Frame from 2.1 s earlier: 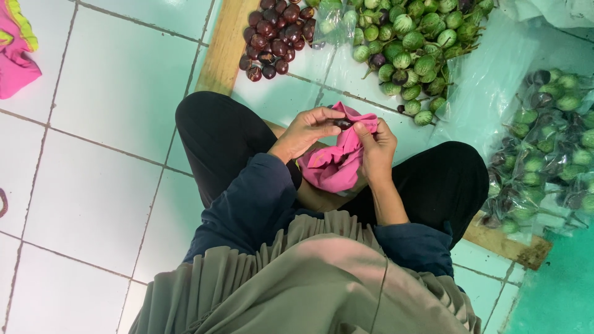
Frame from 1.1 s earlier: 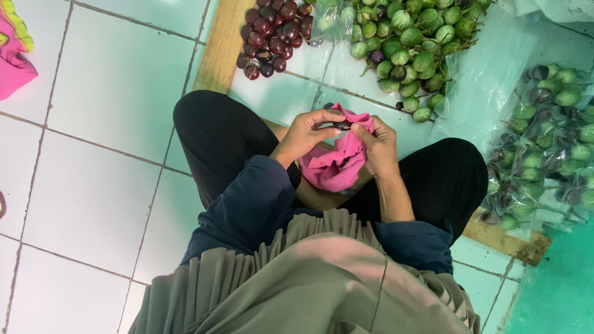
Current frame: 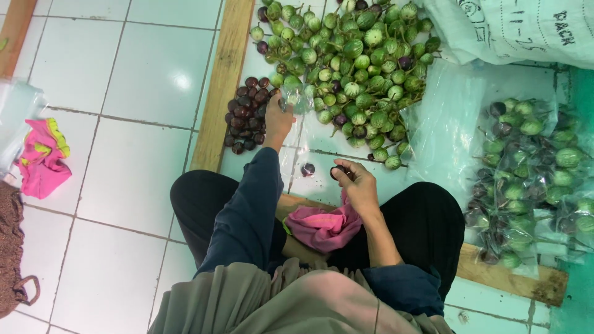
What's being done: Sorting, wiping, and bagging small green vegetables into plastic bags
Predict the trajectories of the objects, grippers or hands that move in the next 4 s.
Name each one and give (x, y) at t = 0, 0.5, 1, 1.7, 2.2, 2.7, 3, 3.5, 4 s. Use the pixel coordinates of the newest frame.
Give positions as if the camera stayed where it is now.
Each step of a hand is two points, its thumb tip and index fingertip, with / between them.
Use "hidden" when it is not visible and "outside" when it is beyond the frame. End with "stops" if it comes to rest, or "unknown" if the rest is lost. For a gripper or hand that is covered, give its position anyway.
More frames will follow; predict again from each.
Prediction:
pink cloth: (324, 226) (324, 226) (324, 226) (324, 226) (324, 226) (320, 226) (323, 227) (335, 219) (325, 212)
clear plastic bag: (298, 116) (320, 132) (324, 173) (322, 187) (322, 175) (291, 117) stops
dark brown round seed: (338, 173) (347, 161) (352, 165) (325, 172) (303, 165) (287, 160) stops
dark brown round seed: (308, 170) (308, 170) (309, 183) (307, 182) (306, 181) (302, 159) stops
left hand: (290, 104)/(280, 94) (306, 122)/(308, 119) (318, 167)/(319, 164) (327, 185)/(327, 169) (301, 166)/(303, 162) (274, 95)/(267, 84) (341, 101)/(346, 91) (348, 96)/(350, 78) (298, 143)/(294, 133)
right hand: (334, 171)/(336, 162) (344, 162)/(351, 149) (348, 173)/(364, 154) (333, 181)/(330, 171) (356, 172)/(351, 165) (341, 207)/(346, 200) (333, 209)/(338, 199) (314, 239)/(319, 218) (342, 190)/(338, 186)

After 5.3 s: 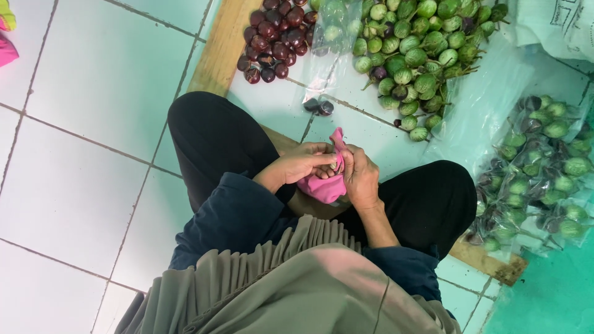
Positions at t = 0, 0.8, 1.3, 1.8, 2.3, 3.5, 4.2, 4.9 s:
pink cloth: (327, 181) (338, 180) (324, 181) (324, 181) (334, 176) (329, 183) (336, 181) (337, 192)
small green striped eggplant: (332, 166) (339, 158) (328, 158) (325, 151) (323, 145) (323, 151) (339, 157) hidden
left hand: (336, 158)/(337, 156) (338, 155)/(346, 152) (340, 166)/(337, 156) (340, 161)/(334, 147) (332, 157)/(326, 134) (333, 162)/(326, 147) (343, 156)/(334, 150) (350, 162)/(345, 174)
right hand: (343, 153)/(344, 148) (360, 143)/(354, 143) (338, 149)/(338, 151) (338, 148)/(338, 132) (362, 139)/(356, 144) (330, 161)/(332, 144) (348, 164)/(349, 155) (346, 166)/(354, 155)

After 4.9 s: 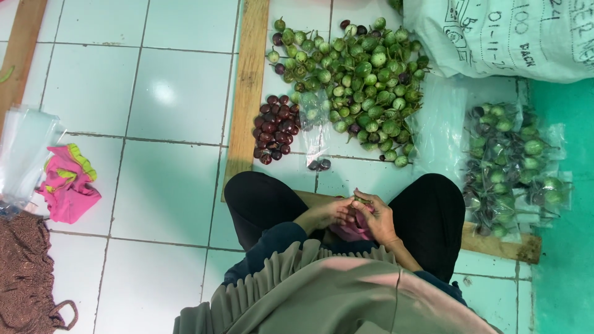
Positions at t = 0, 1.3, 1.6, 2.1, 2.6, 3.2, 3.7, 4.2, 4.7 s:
clear plastic bag: (316, 127) (327, 147) (334, 171) (333, 175) (334, 177) (334, 171) (322, 162) (310, 140) (313, 111)
dark brown round seed: (325, 164) (327, 165) hidden hidden hidden hidden hidden hidden (316, 152)
small green striped eggplant: hidden (365, 170) (339, 154) (338, 155) (338, 166) (341, 158) (332, 152) (323, 147) (315, 141)
left hand: (355, 198)/(355, 208) (330, 146)/(333, 145) (332, 166)/(333, 168) (328, 175)/(333, 175) (328, 177)/(329, 176) (332, 179)/(336, 178) (324, 173)/(328, 172) (315, 144)/(318, 141) (326, 166)/(332, 148)
right hand: (352, 203)/(355, 193) (374, 163)/(375, 169) (347, 145)/(354, 154) (338, 149)/(348, 155) (341, 152)/(346, 163) (343, 150)/(353, 154) (328, 148)/(328, 153) (392, 163)/(394, 158) (390, 165)/(393, 157)

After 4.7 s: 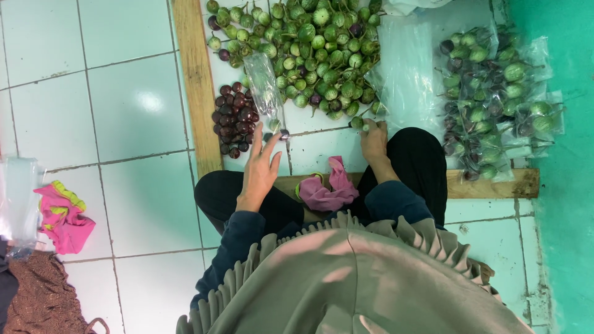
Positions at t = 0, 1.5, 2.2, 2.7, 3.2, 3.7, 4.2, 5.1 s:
pink cloth: (328, 190) (328, 190) (309, 187) (309, 194) (305, 192) (301, 193) (303, 196) (299, 199)
small green striped eggplant: hidden (289, 173) (302, 180) (310, 185) (305, 183) (310, 173) (306, 177) (297, 179)
left hand: (279, 153)/(280, 133) (299, 174)/(295, 164) (318, 181)/(317, 177) (308, 178)/(310, 174) (303, 171)/(309, 168) (309, 175)/(311, 170) (302, 176)/(305, 175) (304, 182)/(300, 168)
right hand: (364, 129)/(366, 119) (325, 90)/(323, 70) (307, 183)/(305, 173) (309, 181)/(309, 172) (308, 188)/(312, 168) (304, 185)/(307, 167) (301, 189)/(312, 173) (312, 179)/(304, 173)

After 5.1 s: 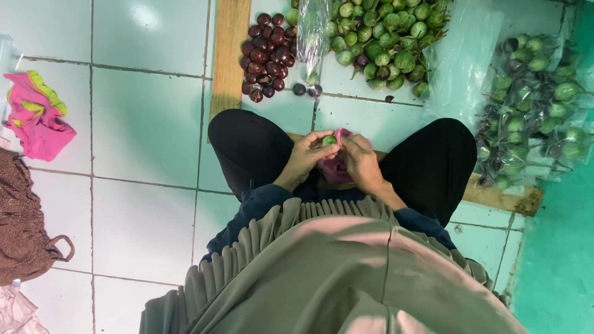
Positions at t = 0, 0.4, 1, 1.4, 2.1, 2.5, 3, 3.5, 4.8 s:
pink cloth: (336, 162) (355, 156) (343, 162) stops
small green striped eggplant: (329, 141) (316, 140) (334, 151) (329, 154) (330, 151) (331, 147) (329, 148) (332, 147) (373, 144)
left hand: (338, 146)/(333, 131) (328, 152)/(321, 128) (339, 159)/(330, 120) (337, 151)/(331, 119) (340, 152)/(331, 119) (339, 157)/(324, 115) (339, 158)/(321, 120) (332, 142)/(331, 141) outside
right hand: (343, 146)/(337, 137) (380, 129)/(376, 127) (339, 139)/(338, 135) (330, 149)/(328, 144) (333, 142)/(333, 140) (348, 133)/(348, 133) (339, 138)/(338, 136) (337, 143)/(338, 133) (378, 140)/(379, 140)

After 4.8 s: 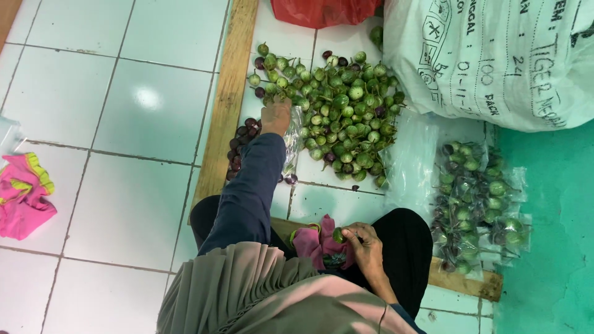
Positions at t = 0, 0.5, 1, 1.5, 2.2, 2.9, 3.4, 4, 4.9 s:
clear plastic bag: (292, 144) (292, 144) (292, 144) (283, 165) (275, 186) (275, 197) (303, 181) (279, 185) (275, 192)
dark brown round seed: (291, 178) (291, 178) (291, 178) (286, 186) hidden hidden hidden (278, 234) (275, 246)
small green striped eggplant: (290, 169) (290, 169) (290, 169) hidden hidden hidden hidden (291, 229) (285, 237)
small green striped eggplant: (340, 235) (323, 233) (328, 233) (324, 229) (272, 185) hidden hidden (274, 227) (267, 238)
left hand: (281, 112)/(288, 97) (275, 123)/(273, 115) (278, 114)/(285, 105) (281, 165)/(279, 166) (269, 193)/(266, 196) (270, 204)/(268, 209) (275, 221)/(271, 203) (276, 218)/(278, 214) (273, 222)/(274, 214)
right hand: (344, 231)/(344, 231) (328, 229)/(328, 229) (334, 231)/(333, 230) (329, 223)/(331, 225) (270, 179)/(274, 177) (297, 217)/(304, 186) (283, 226)/(291, 217) (274, 238)/(281, 224) (268, 253)/(278, 223)

